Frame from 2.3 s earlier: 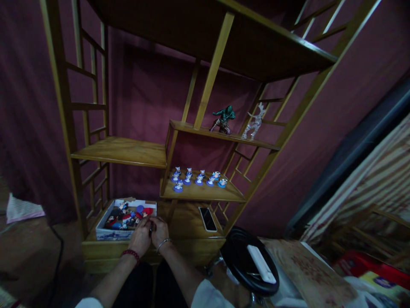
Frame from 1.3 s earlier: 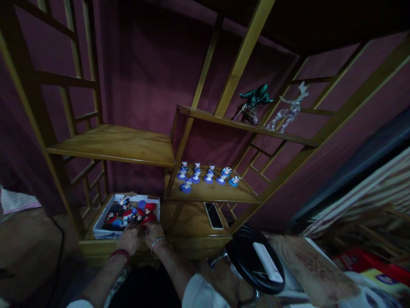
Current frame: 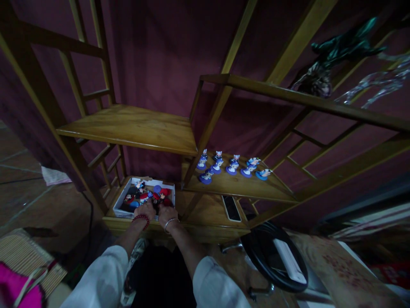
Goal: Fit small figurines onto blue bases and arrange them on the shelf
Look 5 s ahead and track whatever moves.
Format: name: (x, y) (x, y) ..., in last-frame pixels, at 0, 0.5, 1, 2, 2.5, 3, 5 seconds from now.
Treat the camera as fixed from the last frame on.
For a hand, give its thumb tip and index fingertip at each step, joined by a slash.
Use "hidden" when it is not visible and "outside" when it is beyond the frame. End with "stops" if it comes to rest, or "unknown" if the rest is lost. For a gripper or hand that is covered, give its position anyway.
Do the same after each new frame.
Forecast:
left hand: (153, 208)/(152, 203) (148, 200)/(147, 199) (148, 200)/(146, 197) (145, 201)/(148, 198) (144, 199)/(147, 197) (144, 198)/(144, 196) (146, 200)/(146, 202)

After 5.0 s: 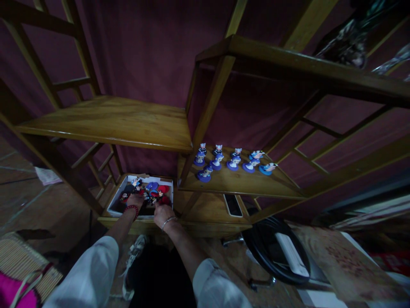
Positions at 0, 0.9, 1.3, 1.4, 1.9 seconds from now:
right hand: (157, 213)/(155, 207) (157, 208)/(156, 204) (158, 201)/(160, 196) (158, 200)/(160, 195) (156, 204)/(159, 198)

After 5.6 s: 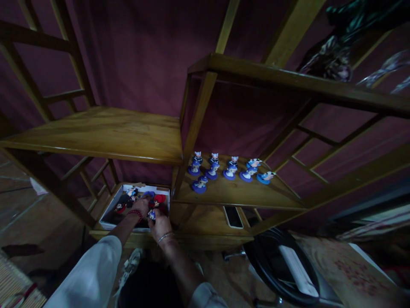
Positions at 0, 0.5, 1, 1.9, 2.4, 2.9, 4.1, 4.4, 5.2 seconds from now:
small white and purple figurine: (152, 215) (152, 215) (152, 214) (152, 215) (155, 214) (160, 215) (160, 238) (163, 245) (170, 256)
round blue base: (151, 195) (151, 195) hidden hidden hidden (147, 210) (149, 239) (150, 246) (158, 254)
right hand: (151, 219)/(152, 214) (151, 219)/(152, 214) (151, 219)/(152, 213) (151, 219)/(152, 213) (152, 217)/(154, 210) (160, 216)/(160, 209) (159, 244)/(162, 231) (161, 253)/(164, 240) (169, 263)/(171, 244)

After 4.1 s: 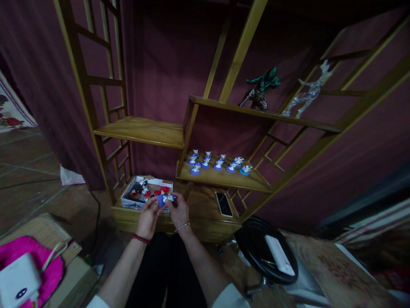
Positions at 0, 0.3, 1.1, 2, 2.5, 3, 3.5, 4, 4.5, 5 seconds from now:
small white and purple figurine: (169, 198) (172, 198) (176, 200) (177, 203) stops
round blue base: (161, 200) (163, 201) (168, 203) (170, 205) (171, 206) (171, 206) (170, 205) (170, 203) (171, 204) (173, 207)
left hand: (159, 201)/(159, 198) (162, 202)/(160, 200) (168, 204)/(166, 196) (169, 206)/(168, 198) (169, 207)/(168, 200) (170, 208)/(169, 199) (169, 208)/(167, 198) (171, 208)/(167, 197) stops
right hand: (168, 200)/(170, 195) (170, 201)/(172, 196) (176, 203)/(176, 195) (176, 206)/(174, 197) stops

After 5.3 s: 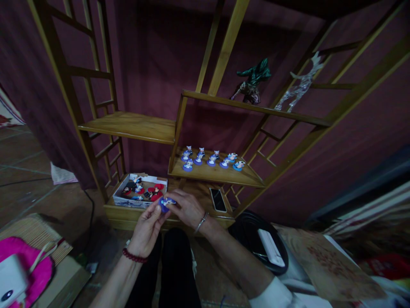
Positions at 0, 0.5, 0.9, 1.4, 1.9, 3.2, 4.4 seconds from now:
small white and purple figurine: (168, 201) (169, 199) (170, 197) (173, 197) (179, 195) (197, 189) (215, 172)
round blue base: (164, 204) (166, 203) (168, 202) (171, 203) (178, 199) (198, 194) (216, 176)
left hand: (160, 206)/(162, 197) (163, 205)/(163, 196) (164, 205)/(164, 197) (167, 205)/(167, 200) (174, 201)/(174, 196) (194, 196)/(191, 188) (208, 186)/(211, 178)
right hand: (166, 204)/(161, 200) (169, 203)/(163, 191) (170, 202)/(168, 192) (174, 204)/(172, 189) (178, 206)/(180, 201) (196, 200)/(195, 188) (212, 181)/(212, 175)

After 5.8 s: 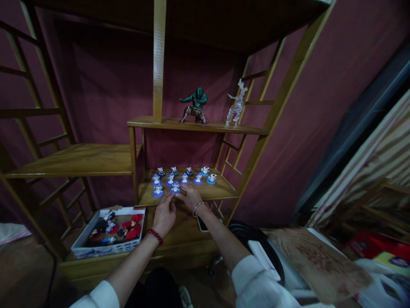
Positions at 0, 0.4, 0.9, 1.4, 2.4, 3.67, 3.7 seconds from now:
left hand: (174, 206)/(178, 194) (173, 206)/(177, 195) (172, 206)/(176, 195) (173, 206)/(176, 195) (171, 210)/(174, 199) (167, 212)/(174, 197) (167, 213)/(174, 197)
right hand: (176, 195)/(176, 189) (177, 196)/(177, 190) (177, 196)/(177, 189) (177, 196)/(177, 186) (177, 177)/(174, 170) (175, 186)/(167, 182) (174, 186)/(167, 182)

